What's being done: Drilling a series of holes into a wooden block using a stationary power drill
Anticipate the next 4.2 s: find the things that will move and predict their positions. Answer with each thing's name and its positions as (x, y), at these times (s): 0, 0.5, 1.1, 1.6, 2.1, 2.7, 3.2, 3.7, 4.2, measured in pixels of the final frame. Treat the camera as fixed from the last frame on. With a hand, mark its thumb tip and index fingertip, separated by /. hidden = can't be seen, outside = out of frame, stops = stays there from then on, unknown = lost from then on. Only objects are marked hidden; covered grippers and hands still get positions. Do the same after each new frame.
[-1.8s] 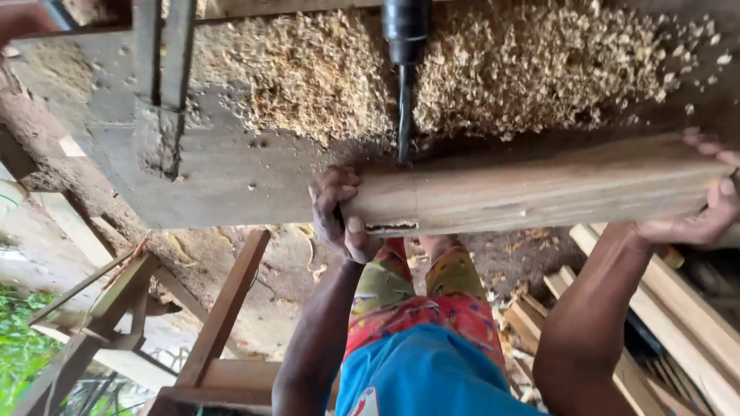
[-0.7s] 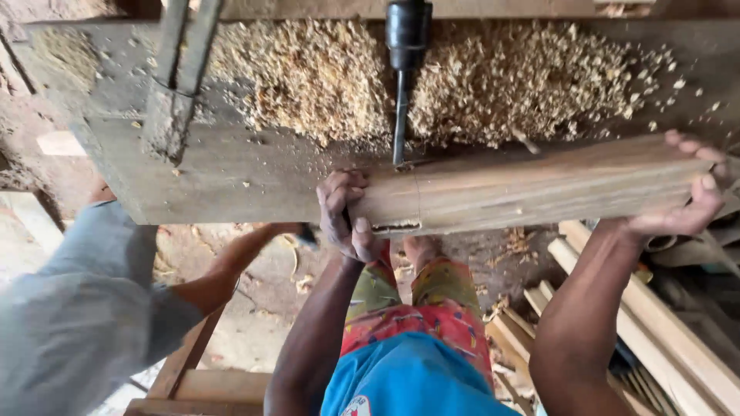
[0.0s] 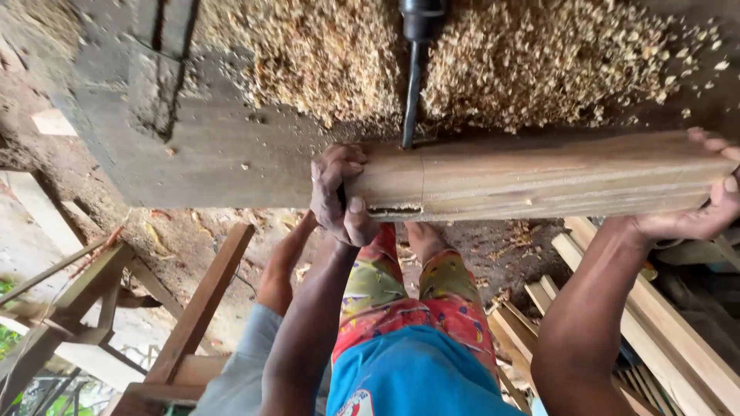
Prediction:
long wooden block with slot: (536, 178) (539, 175) (532, 178) (541, 180) (551, 169) (533, 194) (532, 191) (541, 186) (543, 185)
left hand: (352, 199)/(357, 171) (350, 193)/(354, 163) (350, 190)/(354, 161) (353, 191)/(359, 163) (356, 175)/(360, 146) (362, 204)/(356, 177) (358, 197)/(360, 175) (359, 196)/(362, 165) (359, 196)/(363, 161)
right hand: (734, 191)/(718, 157) (736, 183)/(729, 154) (713, 200)/(706, 174) (724, 193)/(711, 170) (732, 186)/(720, 158) (700, 209)/(700, 190) (693, 213)/(685, 187) (713, 206)/(702, 180) (713, 203)/(706, 179)

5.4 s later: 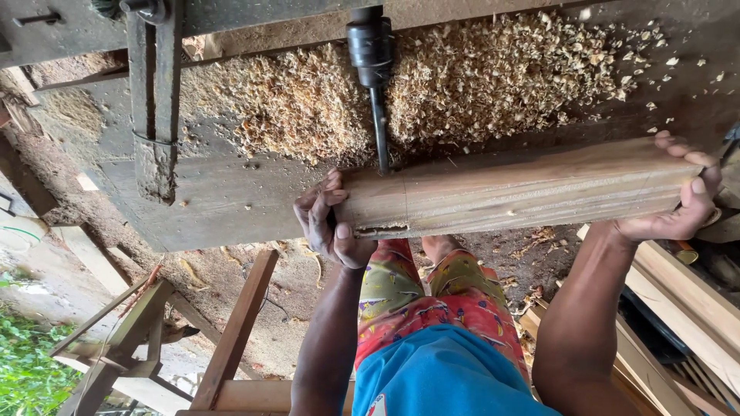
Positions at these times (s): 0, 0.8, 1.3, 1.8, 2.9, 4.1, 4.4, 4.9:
long wooden block with slot: (516, 191) (514, 184) (514, 174) (510, 187) (511, 199) (516, 193) stops
right hand: (698, 186)/(684, 165) (700, 179)/(690, 161) (704, 171)/(696, 154) (700, 185)/(686, 166) (661, 195)/(664, 168) (694, 187)/(683, 169) (700, 185)/(683, 165) (702, 184)/(688, 164)

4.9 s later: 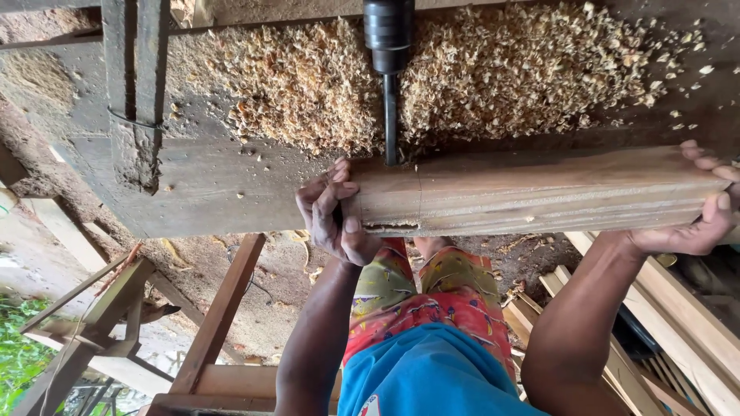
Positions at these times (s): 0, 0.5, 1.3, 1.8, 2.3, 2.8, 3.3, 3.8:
left hand: (349, 220)/(351, 187) (342, 212)/(344, 173) (353, 233)/(352, 206) (356, 224)/(355, 195) (357, 222)/(356, 188) (345, 209)/(349, 171) stops
right hand: (723, 199)/(711, 177) (732, 194)/(718, 174) (718, 196)/(711, 169) (737, 202)/(712, 154) (717, 223)/(688, 138) (711, 197)/(689, 146) (729, 179)/(721, 154) (730, 188)/(725, 165)

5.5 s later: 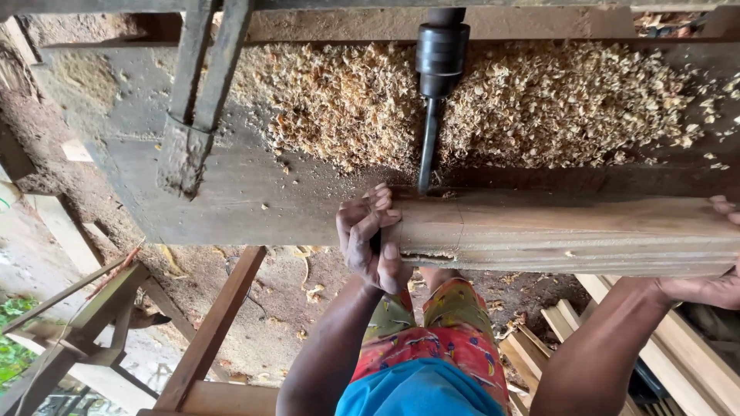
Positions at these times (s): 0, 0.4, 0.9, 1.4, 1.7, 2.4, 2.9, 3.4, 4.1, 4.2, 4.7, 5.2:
long wooden block with slot: (564, 235) (567, 242) (571, 237) (578, 234) (577, 232) (584, 224) (593, 215) (576, 225) (571, 239) (571, 239) (572, 234) (575, 234)
left hand: (388, 246)/(391, 215) (388, 247)/(395, 217) (388, 245)/(393, 216) (390, 247)/(395, 214) (391, 249)/(396, 210) (394, 239)/(399, 203) (396, 232)/(398, 195) (399, 235)/(398, 199) (395, 256)/(395, 228) (394, 251)/(397, 224) (394, 251)/(396, 221) (392, 246)/(399, 215)
right hand: (668, 291)/(723, 207) outside outside outside outside outside outside outside outside/(739, 221) outside/(739, 219) outside/(736, 218) outside

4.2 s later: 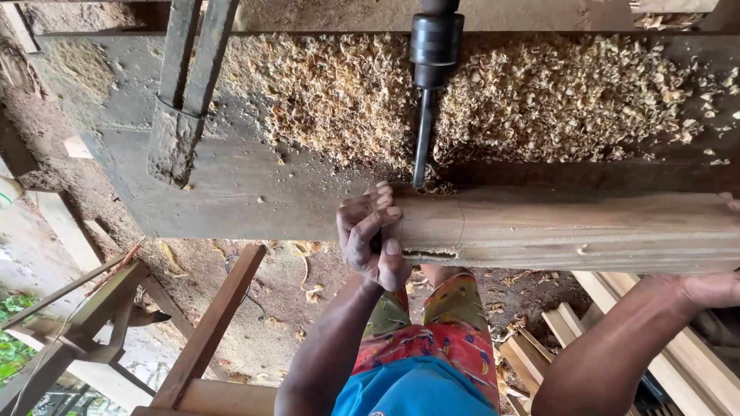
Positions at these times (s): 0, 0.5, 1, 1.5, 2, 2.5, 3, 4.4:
long wooden block with slot: (571, 231) (573, 226) (575, 226) (583, 220) (581, 212) (582, 224) (582, 220) (582, 205)
left hand: (389, 241)/(392, 214) (388, 240)/(391, 210) (387, 236)/(395, 205) (390, 230)/(394, 201) (397, 226)/(391, 190) (401, 246)/(393, 213) (396, 242)/(393, 216) (386, 230)/(392, 191)

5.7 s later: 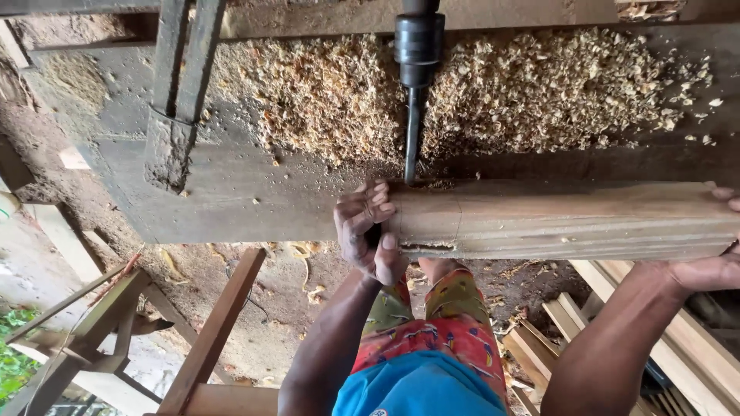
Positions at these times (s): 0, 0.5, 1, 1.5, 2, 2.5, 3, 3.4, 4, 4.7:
long wooden block with slot: (562, 221) (561, 218) (559, 225) (559, 224) (568, 217) (573, 219) (573, 219) (579, 214) (581, 207) (578, 212)
left hand: (388, 236)/(387, 213) (383, 237)/(386, 213) (387, 248)/(387, 225) (390, 239)/(388, 217) (392, 238)/(390, 214) (393, 241)/(396, 214) (391, 234)/(397, 212) (392, 240)/(399, 206) (394, 227)/(399, 199) (404, 230)/(399, 202)
right hand: outside/(732, 213) outside/(732, 211) outside/(733, 214) outside/(733, 212) outside outside outside outside outside outside

